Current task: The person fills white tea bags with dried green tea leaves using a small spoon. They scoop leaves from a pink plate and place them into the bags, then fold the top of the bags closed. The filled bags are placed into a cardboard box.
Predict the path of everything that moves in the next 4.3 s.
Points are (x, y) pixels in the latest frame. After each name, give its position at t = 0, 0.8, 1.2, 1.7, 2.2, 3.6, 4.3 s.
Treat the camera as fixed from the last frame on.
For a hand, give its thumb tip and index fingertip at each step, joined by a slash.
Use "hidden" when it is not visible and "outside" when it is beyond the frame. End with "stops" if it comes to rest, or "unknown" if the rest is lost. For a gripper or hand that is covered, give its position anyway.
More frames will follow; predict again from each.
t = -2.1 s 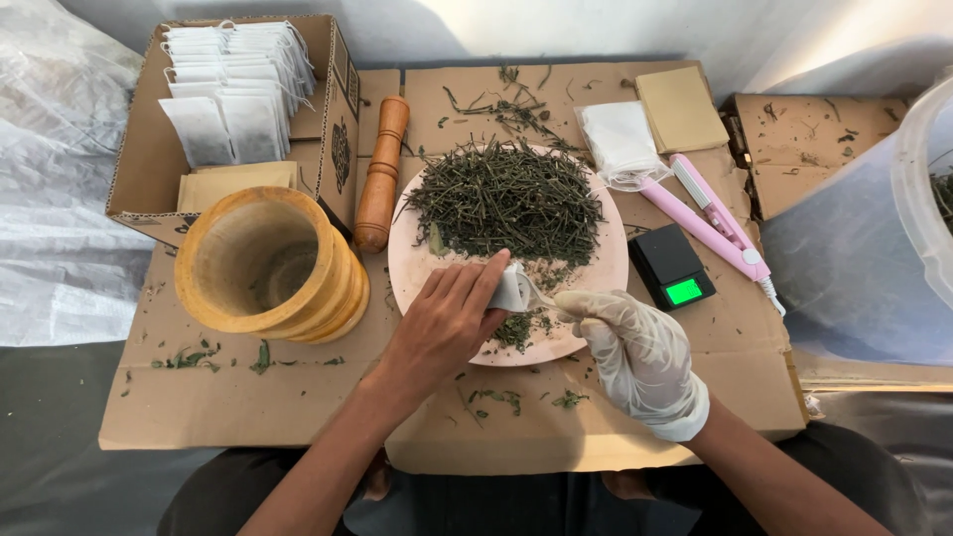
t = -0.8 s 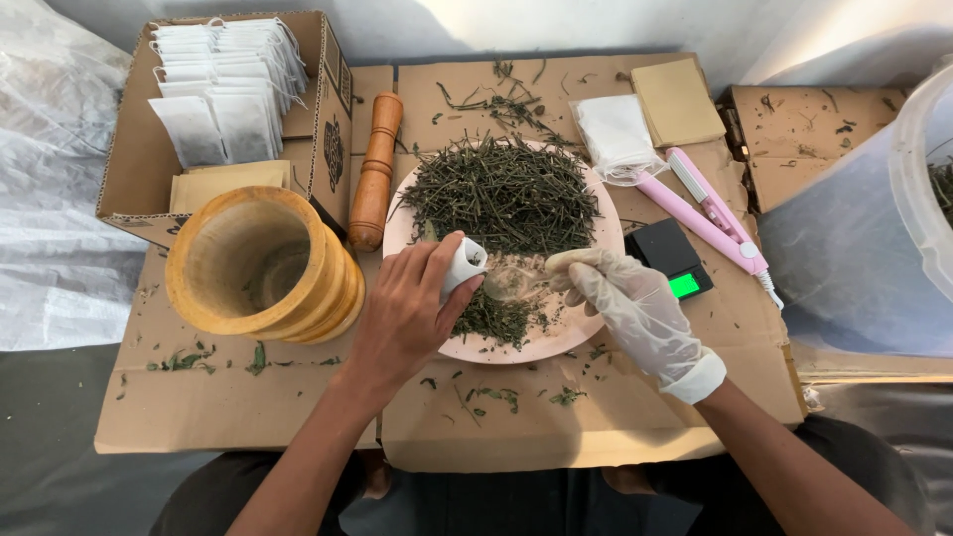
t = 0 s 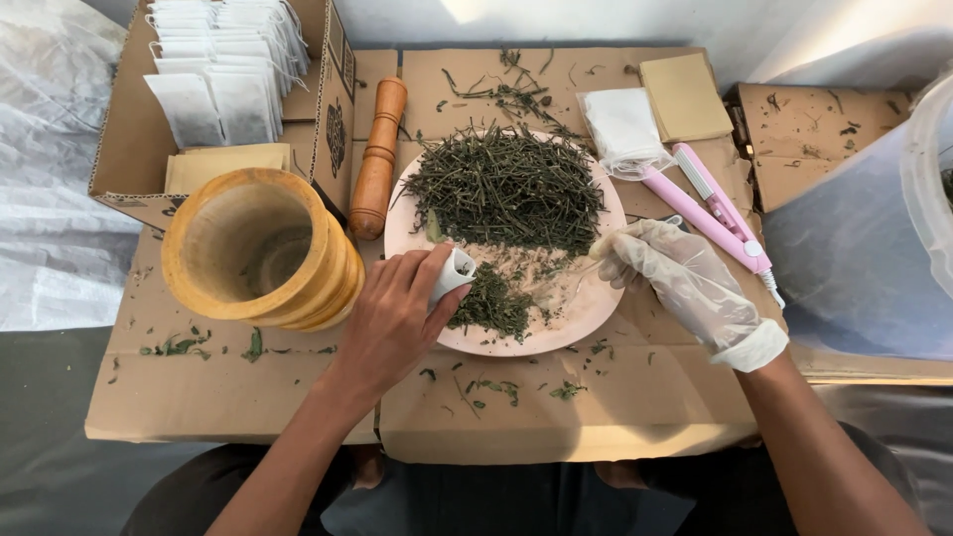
white tea bag: (451, 277) (461, 277) (464, 277) (467, 275) (488, 277) (472, 257) (470, 258)
clear plastic spoon: (575, 271) (582, 263) (547, 287) (563, 267) (549, 253) (549, 247) (542, 263)
left hand: (467, 291)/(453, 245) (475, 294)/(465, 246) (479, 295)/(466, 246) (484, 294)/(471, 244) (512, 296)/(496, 249) (493, 277)/(476, 228) (488, 275)/(475, 225)
right hand: (611, 238)/(600, 249) (612, 237)/(601, 249) (572, 253)/(557, 288) (611, 228)/(589, 243) (604, 237)/(579, 243) (571, 242)/(561, 233) (566, 253)/(553, 245)

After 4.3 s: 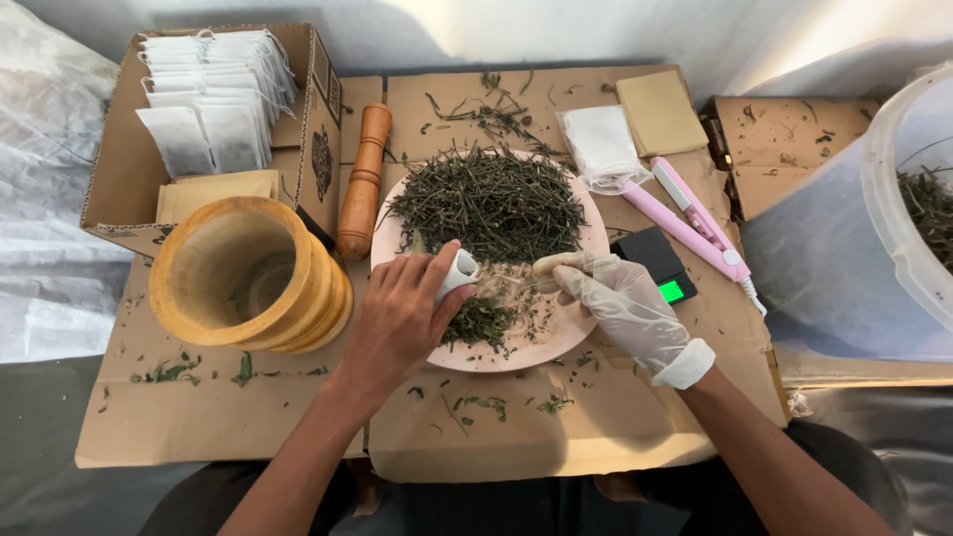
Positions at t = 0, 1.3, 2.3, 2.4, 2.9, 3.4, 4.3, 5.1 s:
white tea bag: (454, 275) (454, 277) (476, 295) (480, 298) (480, 292) (455, 282) stops
clear plastic spoon: (524, 278) (529, 291) (528, 281) (525, 285) (515, 294) (545, 264) (545, 304) (551, 259)
left hand: (472, 291)/(458, 244) (472, 296)/(461, 244) (491, 322)/(486, 266) (492, 325)/(486, 267) (493, 315)/(483, 261) (479, 298)/(456, 257) (446, 259)/(438, 257) (436, 261)/(449, 254)
right hand: (547, 268)/(535, 261) (552, 259)/(547, 277) (570, 258)/(550, 260) (560, 267)/(543, 269) (543, 293)/(523, 280) (595, 249)/(577, 249) (553, 328)/(552, 309) (586, 283)/(582, 263)

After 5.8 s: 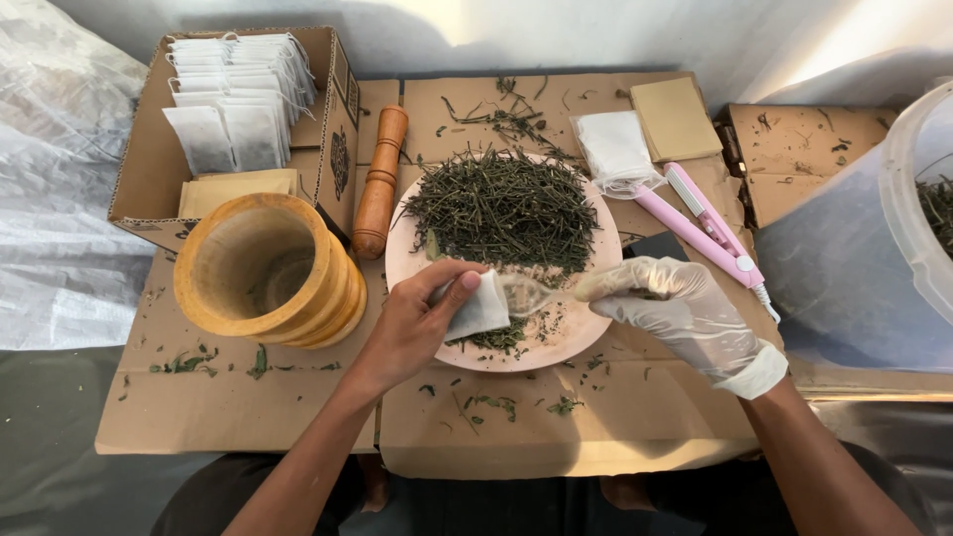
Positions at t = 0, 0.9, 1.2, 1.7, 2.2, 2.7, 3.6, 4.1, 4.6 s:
white tea bag: (476, 305) (480, 291) (485, 291) (478, 292) (478, 293) (474, 288) (463, 287) (466, 288) (453, 290)
clear plastic spoon: (554, 292) (541, 282) (541, 295) stops
left hand: (473, 275)/(490, 276) (469, 283)/(462, 229) (475, 282)/(458, 235) (476, 283)/(467, 254) (475, 281)/(469, 256) (473, 280)/(464, 255) (466, 280)/(449, 249) (470, 281)/(451, 247) (457, 283)/(440, 251)
right hand: (586, 309)/(579, 288) (564, 296)/(559, 269) (564, 307)/(555, 282) (559, 313)/(548, 295) (561, 312)/(547, 295) (571, 306)/(561, 288) (581, 303)/(571, 286) (562, 304)/(551, 290) (568, 304)/(560, 286)

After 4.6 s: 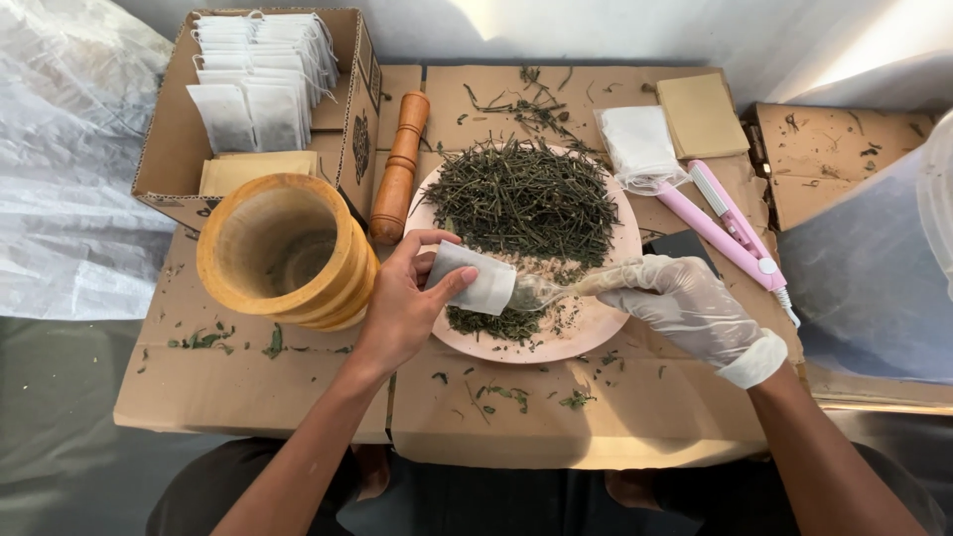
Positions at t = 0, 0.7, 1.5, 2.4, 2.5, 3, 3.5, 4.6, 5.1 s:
white tea bag: (471, 278) (487, 279) (488, 281) (493, 282) (496, 286) (500, 293) (496, 290) (490, 280) (480, 281)
left hand: (475, 272)/(459, 238) (488, 270)/(471, 241) (494, 277)/(472, 243) (494, 269)/(475, 243) (496, 272)/(479, 244) (498, 283)/(484, 248) (496, 280)/(481, 247) (491, 270)/(472, 239) (482, 270)/(462, 240)
right hand: (586, 298)/(579, 279) (583, 298)/(569, 282) (590, 304)/(578, 286) (584, 300)/(571, 285) (570, 304)/(558, 289) (570, 306)/(560, 293) (571, 304)/(560, 289) (595, 295)/(577, 282) (596, 298)/(582, 284)

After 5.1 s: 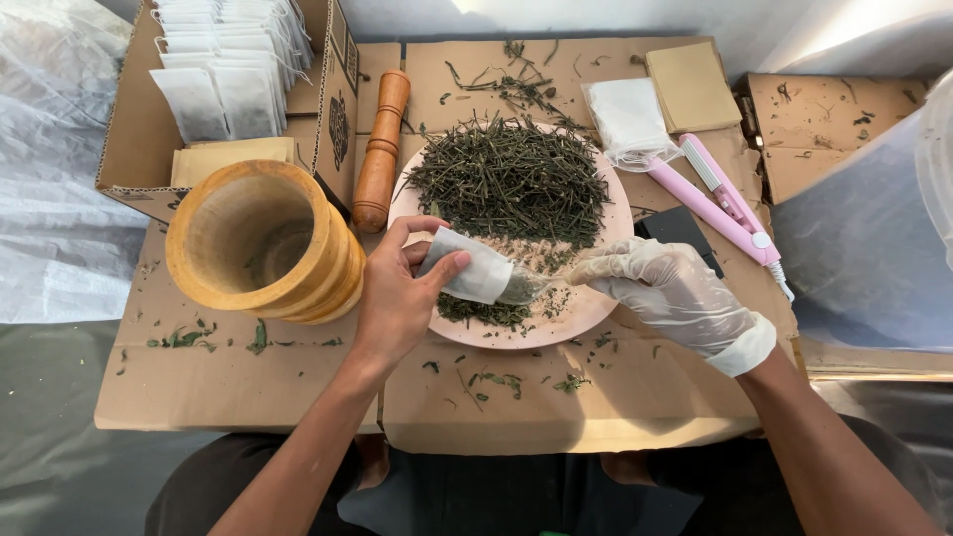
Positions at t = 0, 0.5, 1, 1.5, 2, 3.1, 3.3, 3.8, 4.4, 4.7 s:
white tea bag: (468, 266) (460, 258) (512, 258) (535, 274) (546, 285) (538, 257) (540, 261) (534, 254) (536, 244) (535, 245)
clear plastic spoon: (548, 281) (547, 257) hidden hidden hidden hidden hidden hidden hidden hidden
left hand: (469, 255)/(447, 225) (458, 248)/(443, 220) (490, 248)/(490, 244) (528, 291)/(520, 285) (531, 295)/(536, 286) (525, 281)/(528, 268) (526, 282)/(526, 272) (527, 279)/(529, 271) (524, 275)/(521, 267) (544, 295)/(525, 277)
right hand: (587, 280)/(572, 266) (583, 260)/(565, 247) (540, 270)/(541, 258) (553, 255)/(554, 247) (547, 266)/(549, 269) (528, 289)/(538, 275) (536, 284)/(538, 271) (550, 278)/(546, 269) (550, 284)/(544, 291) (535, 274)/(540, 267)

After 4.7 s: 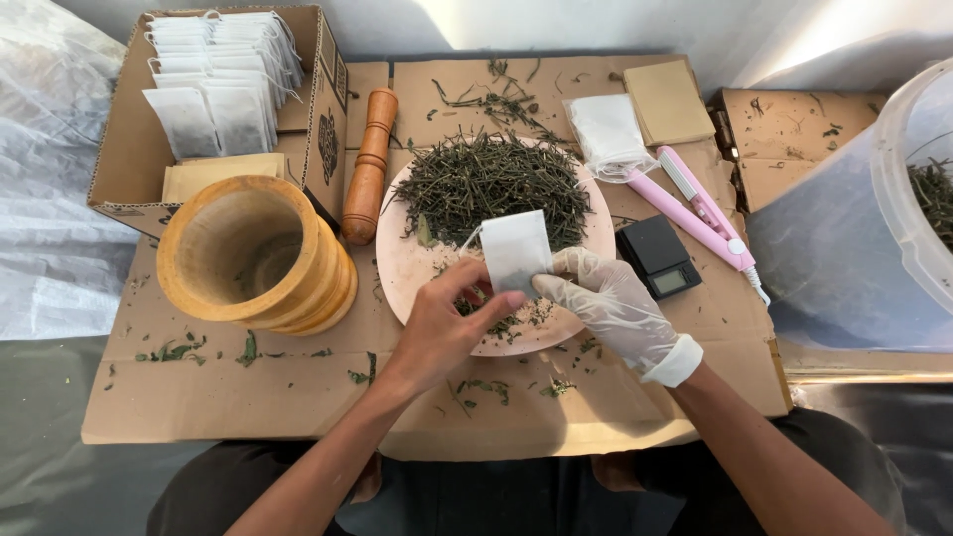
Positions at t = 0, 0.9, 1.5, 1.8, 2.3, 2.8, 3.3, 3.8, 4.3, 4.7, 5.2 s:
white tea bag: (517, 255) (519, 252) (526, 271) (529, 257) (505, 252) (509, 257) (514, 256) (526, 260) (497, 268) (463, 260) (442, 270)
clear plastic spoon: hidden hidden hidden hidden hidden (580, 290) (580, 290) (565, 283) (551, 276) (543, 272) (549, 255)
left hand: (526, 303)/(508, 286) (513, 288)/(512, 285) (520, 291)/(512, 287) (518, 284)/(509, 287) (508, 284)/(499, 283) (509, 288)/(501, 281) (510, 284)/(506, 283) (517, 287)/(515, 289) (487, 267)/(494, 271) (469, 259)/(464, 254) (451, 267)/(445, 247)
right hand: (518, 282)/(523, 275) (504, 295)/(511, 278) (502, 309)/(504, 285) (495, 299)/(499, 278) (569, 283)/(567, 258) (688, 276)/(691, 253) (671, 259)/(680, 240) (506, 298)/(513, 302) (490, 306)/(495, 286) (554, 283)/(549, 256) (571, 268)/(560, 243)

